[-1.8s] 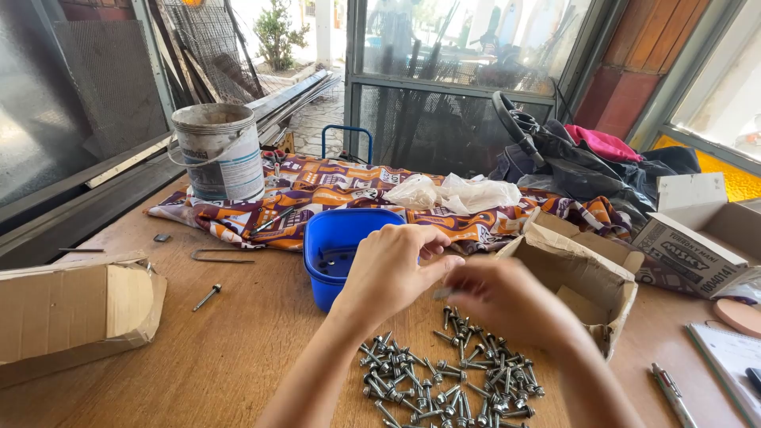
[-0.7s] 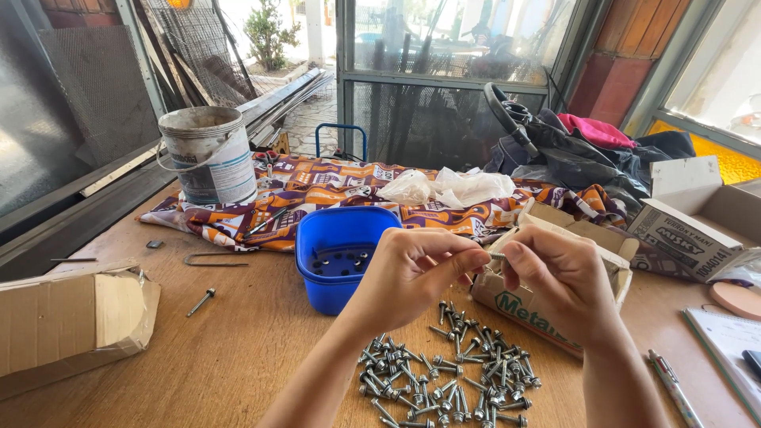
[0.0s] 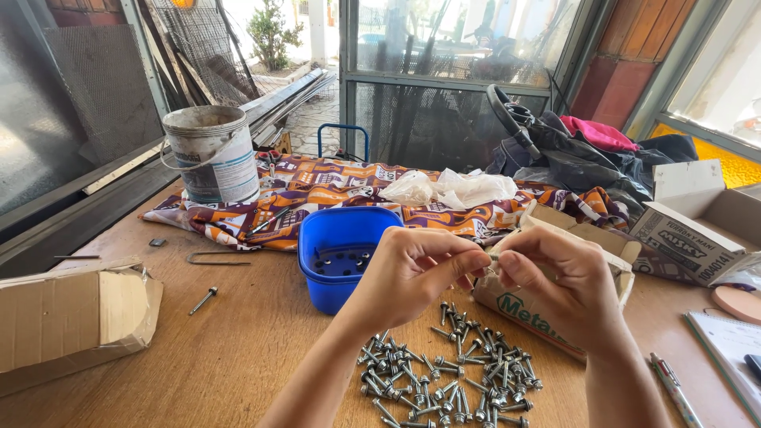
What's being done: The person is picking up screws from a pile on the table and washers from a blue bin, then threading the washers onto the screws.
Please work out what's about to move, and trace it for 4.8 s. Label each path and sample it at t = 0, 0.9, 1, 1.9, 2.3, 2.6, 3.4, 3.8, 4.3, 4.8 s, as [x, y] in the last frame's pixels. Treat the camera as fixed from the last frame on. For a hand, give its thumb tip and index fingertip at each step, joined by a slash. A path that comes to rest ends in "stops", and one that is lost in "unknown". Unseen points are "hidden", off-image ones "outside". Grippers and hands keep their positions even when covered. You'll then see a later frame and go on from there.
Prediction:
left hand: [484, 260]/[490, 266] [480, 256]/[487, 256] [485, 258]/[488, 265] [474, 249]/[478, 257] [478, 253]/[484, 261] [480, 251]/[485, 257] [474, 248]/[475, 270] [481, 259]/[486, 268] [476, 255]/[479, 269] [477, 247]/[477, 266]
right hand: [504, 258]/[495, 263] [501, 245]/[491, 272] [506, 242]/[503, 289] [483, 263]/[492, 233] [497, 250]/[491, 270] [488, 261]/[489, 231] [496, 261]/[500, 240] [507, 239]/[506, 288] [498, 250]/[489, 256] [488, 263]/[494, 241]

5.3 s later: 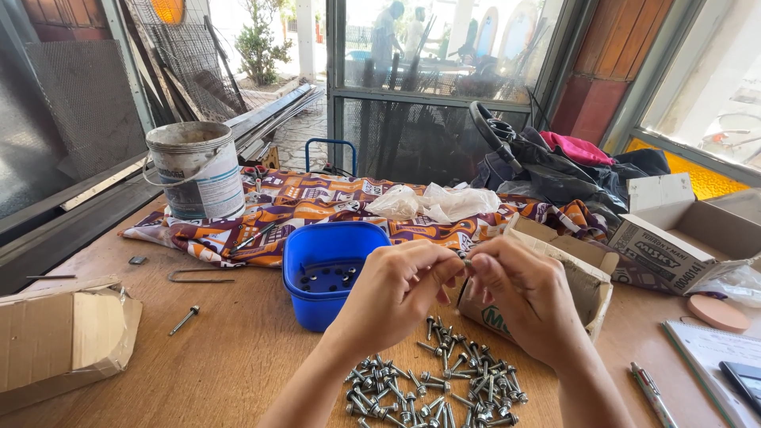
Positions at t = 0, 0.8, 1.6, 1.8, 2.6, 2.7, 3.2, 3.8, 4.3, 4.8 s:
left hand: [459, 265]/[449, 288] [454, 261]/[460, 255] [461, 275]/[465, 252] [456, 272]/[464, 249] [458, 275]/[464, 254] [461, 276]/[467, 259] [462, 277]/[470, 252] [460, 274]/[469, 256] [457, 273]/[467, 257] [451, 265]/[460, 241]
right hand: [479, 260]/[467, 275] [490, 249]/[493, 291] [476, 264]/[472, 272] [474, 272]/[468, 259] [471, 275]/[464, 256] [487, 257]/[463, 282] [470, 275]/[470, 262] [480, 258]/[473, 283] [486, 254]/[469, 290] [478, 268]/[471, 252]

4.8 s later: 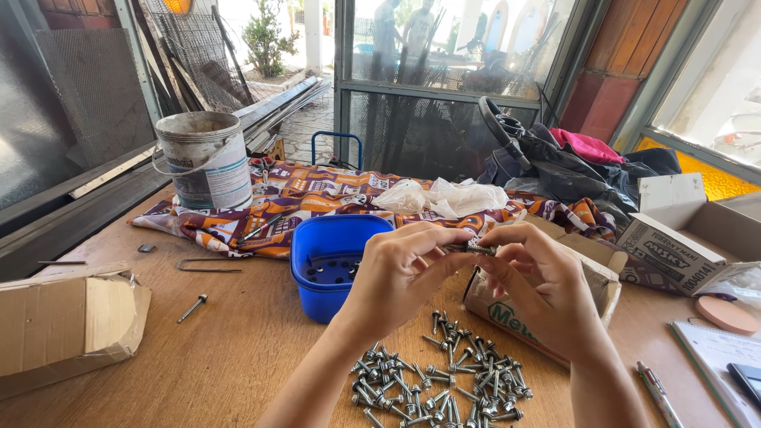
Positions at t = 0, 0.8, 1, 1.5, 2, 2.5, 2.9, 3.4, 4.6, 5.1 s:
left hand: [463, 259]/[472, 236] [474, 269]/[476, 247] [473, 258]/[469, 253] [465, 262]/[473, 249] [464, 250]/[461, 228] [463, 255]/[467, 237] [467, 258]/[463, 236] [465, 256]/[470, 237] [461, 259]/[463, 240] [463, 264]/[464, 245]
right hand: [489, 263]/[482, 247] [492, 251]/[483, 272] [485, 260]/[477, 249] [495, 242]/[483, 286] [485, 255]/[472, 237] [489, 243]/[472, 260] [489, 248]/[473, 237] [490, 244]/[476, 275] [480, 251]/[476, 244] [483, 252]/[475, 234]

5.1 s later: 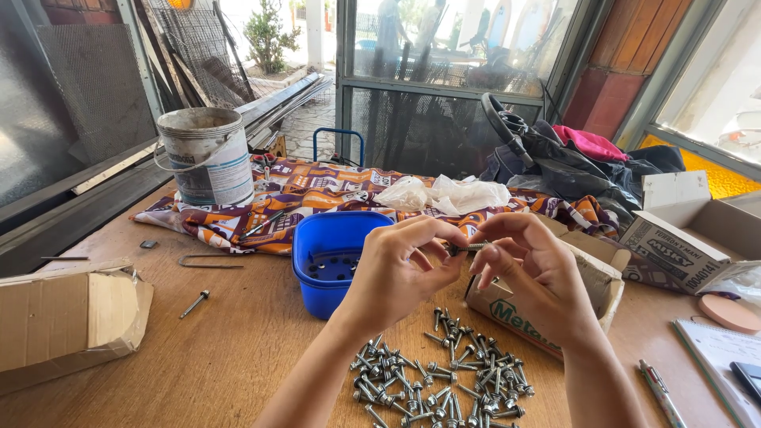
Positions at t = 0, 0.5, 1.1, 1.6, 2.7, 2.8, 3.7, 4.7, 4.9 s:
silver hex-head screw: [472, 247] [468, 250] [507, 235] hidden hidden hidden hidden hidden hidden
black rubber washer: [453, 250] [455, 249] [414, 227] hidden hidden hidden hidden hidden hidden
silver hex-head screw: hidden hidden hidden hidden [430, 284] [426, 263] [472, 242] [472, 253] [479, 261]
left hand: [466, 262]/[468, 242] [461, 252]/[472, 241] [426, 234]/[420, 223] [360, 245]/[347, 229] [417, 271]/[416, 249] [422, 273]/[419, 250] [456, 246]/[459, 249] [460, 254]/[465, 258] [465, 262]/[470, 264]
right hand: [487, 250]/[479, 231] [486, 241]/[468, 251] [516, 238]/[510, 228] [548, 246]/[560, 221] [429, 285]/[430, 284] [435, 267]/[438, 261] [478, 250]/[470, 234] [485, 253]/[470, 257] [488, 243]/[491, 298]

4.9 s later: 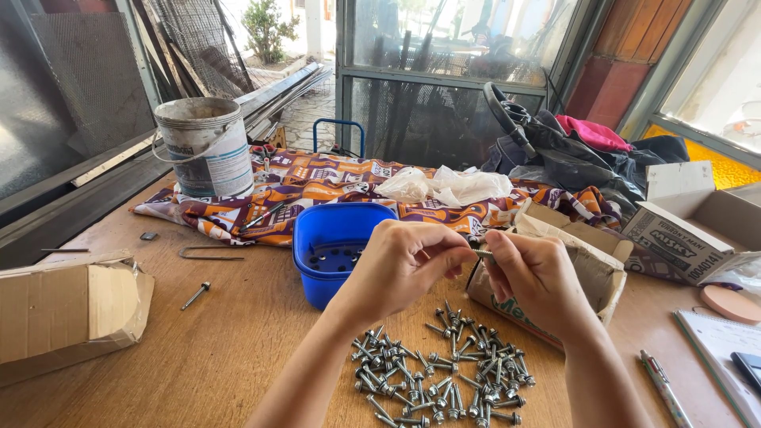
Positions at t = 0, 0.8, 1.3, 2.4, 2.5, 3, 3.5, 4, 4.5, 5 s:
silver hex-head screw: [482, 252] [478, 250] [484, 243] [475, 244] [476, 244] [476, 245] [478, 246] [485, 236] [486, 255] [485, 240]
left hand: [467, 253]/[473, 255] [467, 251]/[472, 254] [464, 245]/[465, 254] [461, 244]/[465, 256] [462, 241]/[465, 255] [464, 243]/[462, 258] [468, 244]/[453, 266] [463, 241]/[464, 256] [471, 254]/[483, 255] [465, 246]/[473, 254]
right hand: [490, 234]/[494, 289] [489, 239]/[481, 273] [484, 260]/[480, 238] [486, 239]/[483, 277] [484, 240]/[482, 274] [484, 239]/[483, 273] [489, 241]/[486, 273] [488, 258]/[492, 234] [498, 237]/[504, 295] [487, 252]/[485, 242]

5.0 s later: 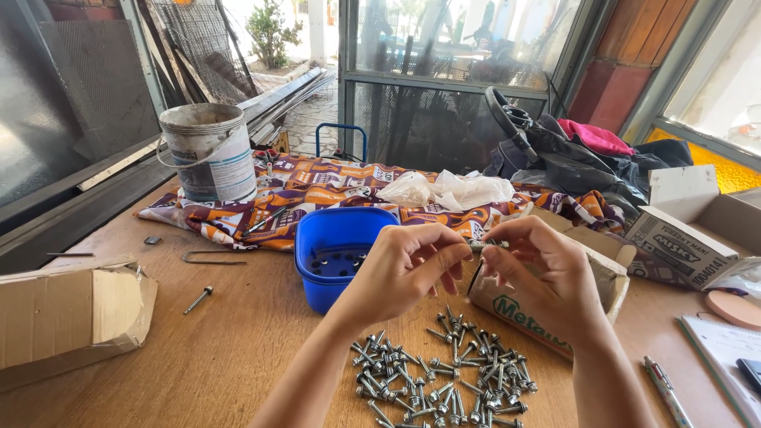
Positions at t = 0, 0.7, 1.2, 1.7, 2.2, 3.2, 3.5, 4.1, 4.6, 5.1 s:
silver hex-head screw: [486, 244] [483, 246] [478, 242] [480, 254] [474, 249] [465, 246] [472, 246] [470, 245] [467, 248] [462, 248]
left hand: [466, 250]/[474, 257] [460, 248]/[469, 259] [456, 240]/[464, 252] [466, 253]/[474, 261] [465, 251]/[476, 259] [470, 256]/[475, 235] stops
right hand: [489, 256]/[486, 246] [479, 255]/[473, 238] [480, 254]/[479, 229] [493, 237]/[480, 288] [482, 251]/[471, 255] [489, 243]/[477, 269] [497, 242]/[471, 258] [492, 248]/[473, 241] [488, 241]/[486, 273] [486, 243]/[477, 267]

